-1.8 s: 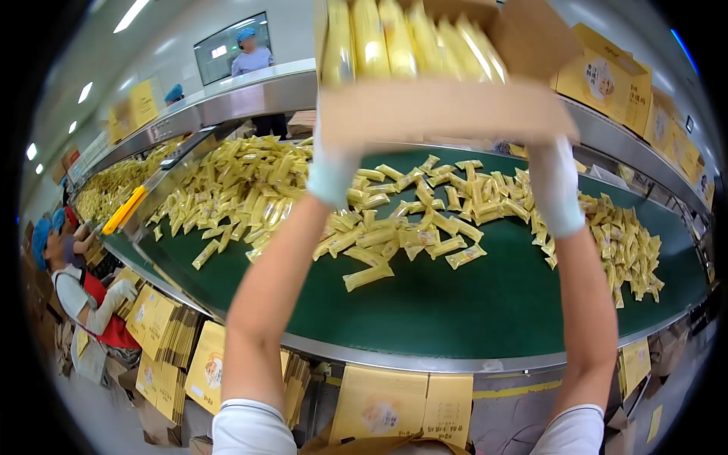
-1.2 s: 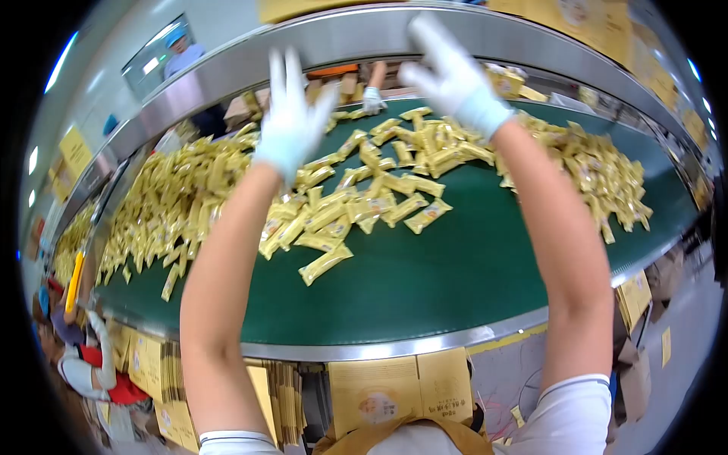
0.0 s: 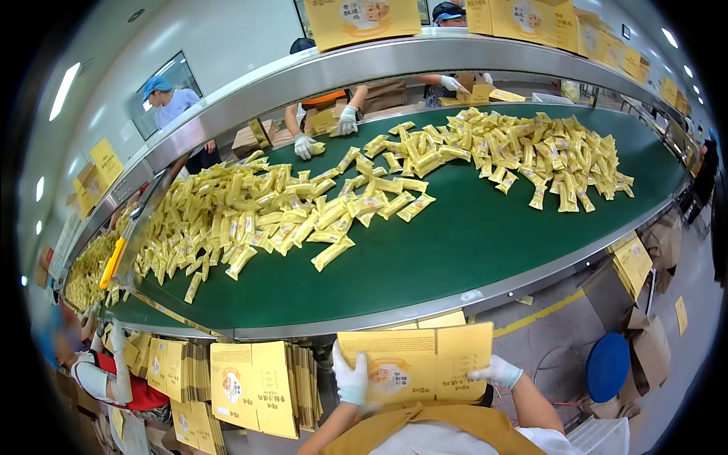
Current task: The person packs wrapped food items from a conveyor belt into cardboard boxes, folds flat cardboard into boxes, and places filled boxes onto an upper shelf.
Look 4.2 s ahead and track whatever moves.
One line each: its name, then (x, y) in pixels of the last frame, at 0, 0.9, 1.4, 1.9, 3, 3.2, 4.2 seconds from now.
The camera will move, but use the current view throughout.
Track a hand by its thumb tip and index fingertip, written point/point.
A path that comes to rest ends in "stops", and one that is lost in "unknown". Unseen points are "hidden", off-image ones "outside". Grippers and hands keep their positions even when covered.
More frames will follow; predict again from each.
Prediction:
yellow cardboard box: (415, 363) (436, 165) (365, 156) (379, 189) (436, 350) (451, 360) (398, 370)
pile of yellow wrapped snacks: hidden (350, 209) (350, 214) (361, 227) (372, 251) stops
left hand: (361, 354)/(337, 341) (281, 248)/(264, 252) (310, 198)/(299, 196) (330, 219)/(317, 208) (362, 375)/(365, 341) (393, 424)/(413, 391) (405, 376)/(381, 374)
right hand: (469, 372)/(462, 352) (459, 190)/(461, 186) (388, 171)/(390, 166) (414, 203)/(412, 197) (491, 341)/(494, 316) (521, 314)/(515, 293) (441, 371)/(448, 361)

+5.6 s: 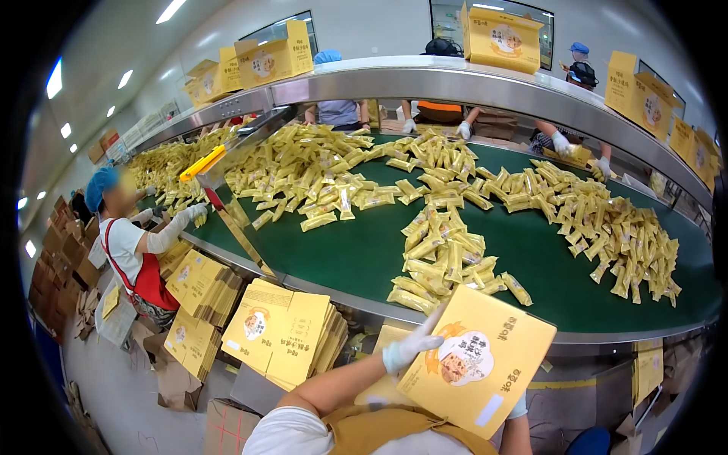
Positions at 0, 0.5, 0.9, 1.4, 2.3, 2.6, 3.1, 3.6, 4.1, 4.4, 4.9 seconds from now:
yellow cardboard box: (475, 359) (444, 364) (443, 363) (437, 369) stops
bunch of yellow wrapped snacks: hidden hidden hidden (416, 292) (418, 295) (415, 299) (414, 306) (428, 286) (422, 294) (417, 269) (420, 276)
bunch of yellow wrapped snacks: hidden hidden hidden hidden (481, 303) (489, 315) (460, 299) (476, 274) (474, 293) (510, 293) (485, 306)
left hand: (439, 334)/(452, 312) (416, 359)/(411, 366) (411, 353)/(407, 356) (419, 324)/(414, 300) (418, 303)/(421, 276) (411, 295)/(415, 282) (412, 313)/(414, 298) (424, 290)/(430, 278) (416, 311)/(429, 275) (412, 286)/(423, 254) (416, 293)/(422, 260)
right hand: (508, 368)/(515, 353) (456, 372)/(493, 339) (475, 368)/(501, 343) (488, 323)/(497, 302) (470, 309)/(489, 273) (494, 322)/(498, 305) (474, 300)/(468, 285) (485, 279)/(488, 272) (470, 301)/(492, 282) (498, 283)/(515, 287) (486, 317)/(493, 289)

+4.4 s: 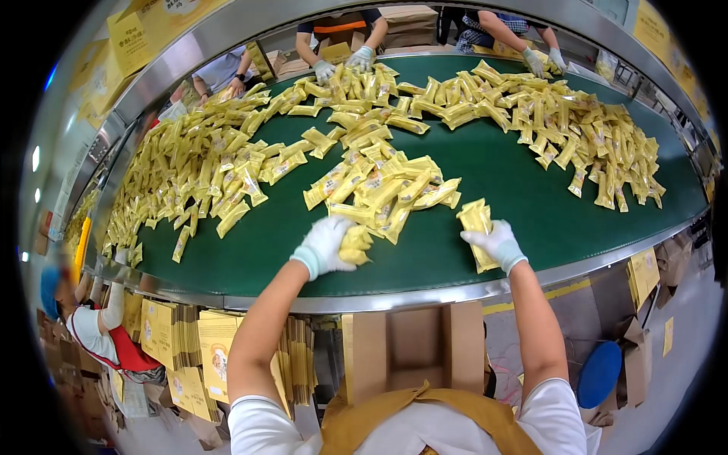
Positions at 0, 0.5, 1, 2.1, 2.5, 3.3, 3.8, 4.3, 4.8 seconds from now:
bunch of yellow wrapped snacks: (354, 243) (360, 250) (335, 253) (425, 333) (425, 331) (416, 327) stops
bunch of yellow wrapped snacks: (478, 233) (452, 259) (458, 265) (406, 380) (409, 375) (418, 366) stops
bunch of yellow wrapped snacks: hidden hidden hidden hidden hidden (386, 208) (384, 233) (380, 237) (378, 233)
bunch of yellow wrapped snacks: hidden hidden hidden hidden hidden (424, 202) (454, 244) (475, 259) (428, 209)
left hand: (353, 270)/(354, 225) (361, 277)/(356, 231) (353, 269)/(322, 229) (432, 347)/(434, 309) (411, 364)/(422, 326) (397, 234)/(387, 187) (390, 253)/(382, 224) (376, 253)/(370, 231) (376, 256)/(370, 235)
right hand: (460, 236)/(483, 228) (456, 282)/(457, 244) (459, 320)/(456, 260) (414, 381)/(402, 364) (421, 392)/(402, 369) (411, 206)/(415, 185) (457, 268)/(460, 240) (490, 263)/(485, 254) (445, 226)/(447, 216)

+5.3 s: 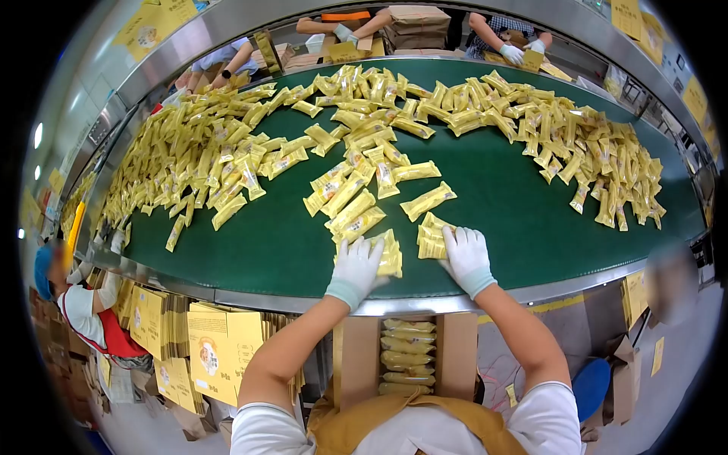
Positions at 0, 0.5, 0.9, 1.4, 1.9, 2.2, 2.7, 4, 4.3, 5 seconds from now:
bunch of yellow wrapped snacks: (381, 255) (384, 268) (377, 235) (384, 246) (334, 295) (425, 361) (417, 345) (409, 335) stops
bunch of yellow wrapped snacks: (436, 238) (423, 210) (430, 231) (446, 241) (400, 378) (391, 394) (390, 394) (408, 373) stops
bunch of yellow wrapped snacks: hidden hidden hidden hidden hidden hidden (349, 215) (362, 212) (368, 232) (374, 225)
bunch of yellow wrapped snacks: hidden hidden hidden hidden hidden hidden hidden (412, 185) (444, 234) (423, 222)
left hand: (382, 271)/(377, 238) (392, 296)/(375, 249) (385, 262)/(361, 231) (388, 276)/(366, 219) (345, 329)/(346, 271) (418, 395)/(427, 318) (414, 357)/(421, 317) (368, 233)/(357, 199) (371, 261)/(371, 229) (373, 242)/(362, 221)
right hand: (444, 250)/(450, 231) (426, 233)/(430, 198) (439, 258)/(438, 223) (444, 266)/(464, 214) (418, 399)/(394, 359) (397, 406)/(380, 375) (400, 412)/(398, 373) (395, 203)/(398, 181) (443, 257)/(453, 215) (419, 232)/(435, 221)

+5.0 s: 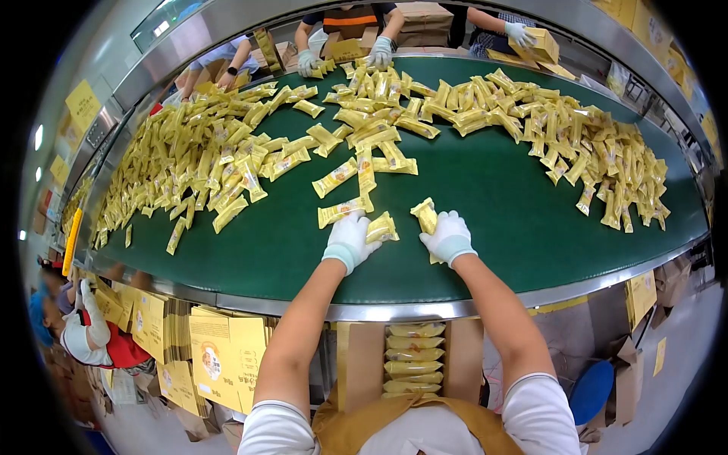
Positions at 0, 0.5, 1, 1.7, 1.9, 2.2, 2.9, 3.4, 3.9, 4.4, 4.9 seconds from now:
yellow cardboard box: (414, 362) (414, 362) (414, 362) (414, 362) (412, 358) (417, 383) (429, 305) outside outside stops
bunch of yellow wrapped snacks: (379, 229) (379, 253) (409, 327) (413, 349) (413, 349) hidden hidden hidden hidden hidden hidden
bunch of yellow wrapped snacks: (429, 225) (426, 256) (401, 397) (424, 398) (425, 398) hidden hidden hidden hidden hidden hidden
left hand: (377, 246)/(367, 224) (371, 274)/(366, 237) (399, 362)/(395, 307) (423, 414)/(433, 374) (428, 415)/(435, 372) (417, 432)/(427, 392) (397, 354)/(358, 310) outside (349, 44)/(316, 6) (375, 350)/(333, 334) (354, 361)/(334, 346)
right hand: (424, 236)/(441, 225) (437, 274)/(437, 238) (418, 407)/(409, 390) (445, 371)/(461, 351) (428, 330)/(448, 318) (451, 351)/(452, 343) (500, 317)/(498, 309) outside (438, 9)/outside (466, 340)/(473, 329) (473, 386)/(471, 364)

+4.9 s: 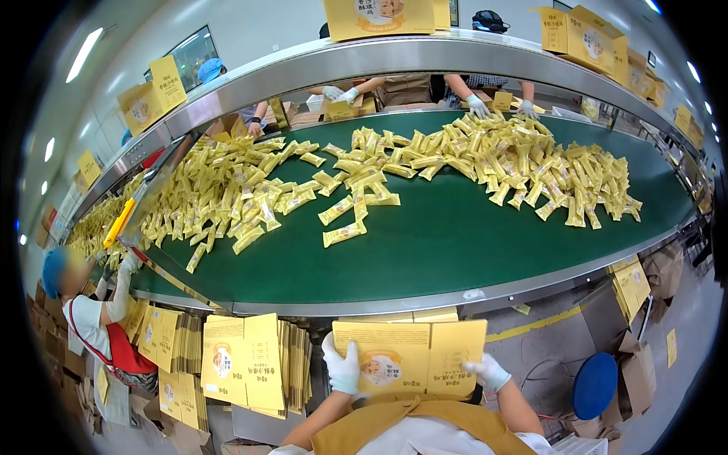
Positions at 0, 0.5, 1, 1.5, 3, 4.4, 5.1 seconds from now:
flat yellow cardboard box: (409, 358) (512, 227) (465, 159) (413, 144) (333, 209) (450, 221) (446, 348)
pile of yellow wrapped snacks: hidden (375, 168) (375, 168) (360, 166) (334, 237) (349, 255) (349, 255)
left hand: (353, 343)/(336, 331) (362, 300)/(344, 279) (364, 260)/(329, 241) (364, 260)/(331, 239) (370, 263)/(332, 235) (367, 302)/(329, 266) (380, 390)/(405, 390)
right hand: (461, 366)/(457, 349) (520, 278)/(524, 270) (473, 186)/(477, 181) (432, 164)/(435, 159) (367, 200)/(363, 196) (466, 281)/(470, 272) (512, 309)/(513, 294)

